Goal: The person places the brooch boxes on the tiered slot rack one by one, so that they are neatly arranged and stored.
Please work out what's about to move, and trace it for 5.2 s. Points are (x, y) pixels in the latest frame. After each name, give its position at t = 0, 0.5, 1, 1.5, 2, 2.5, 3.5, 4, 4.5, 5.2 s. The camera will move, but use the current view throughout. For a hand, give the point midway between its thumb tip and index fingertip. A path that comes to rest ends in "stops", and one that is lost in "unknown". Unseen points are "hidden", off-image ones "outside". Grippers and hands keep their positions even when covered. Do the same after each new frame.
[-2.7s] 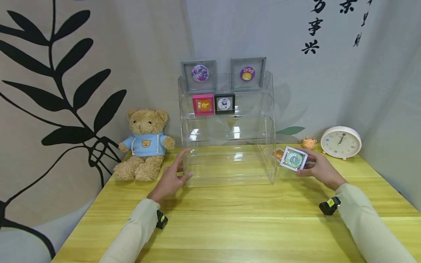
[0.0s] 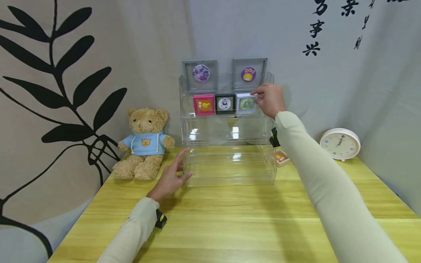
black brooch box with blue and yellow badge: (303, 162) (303, 162) (303, 162) (303, 162) (307, 162) (305, 160) (298, 144) (271, 131) (231, 121) (213, 127)
right hand: (250, 97) (261, 96) (289, 122) (305, 152) (303, 159) (298, 157) (298, 137) (272, 125) (231, 117) (212, 123)

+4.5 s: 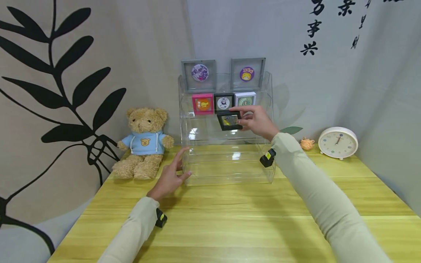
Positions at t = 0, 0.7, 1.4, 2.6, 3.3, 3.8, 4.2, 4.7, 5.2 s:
black brooch box with blue and yellow badge: (230, 121) (212, 127) (206, 129) stops
cream brooch box with orange badge: (280, 156) (280, 156) (280, 156) (280, 156) (282, 153) (287, 150) (292, 150) (292, 144) (269, 133)
right hand: (230, 117) (211, 123) (209, 124) (275, 148) (277, 152) (283, 150) (289, 148) (292, 137) (270, 128)

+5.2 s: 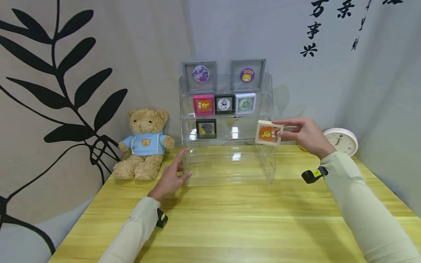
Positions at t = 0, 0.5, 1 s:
cream brooch box with orange badge: (269, 133) (241, 123) (231, 124)
right hand: (271, 128) (243, 118) (231, 120)

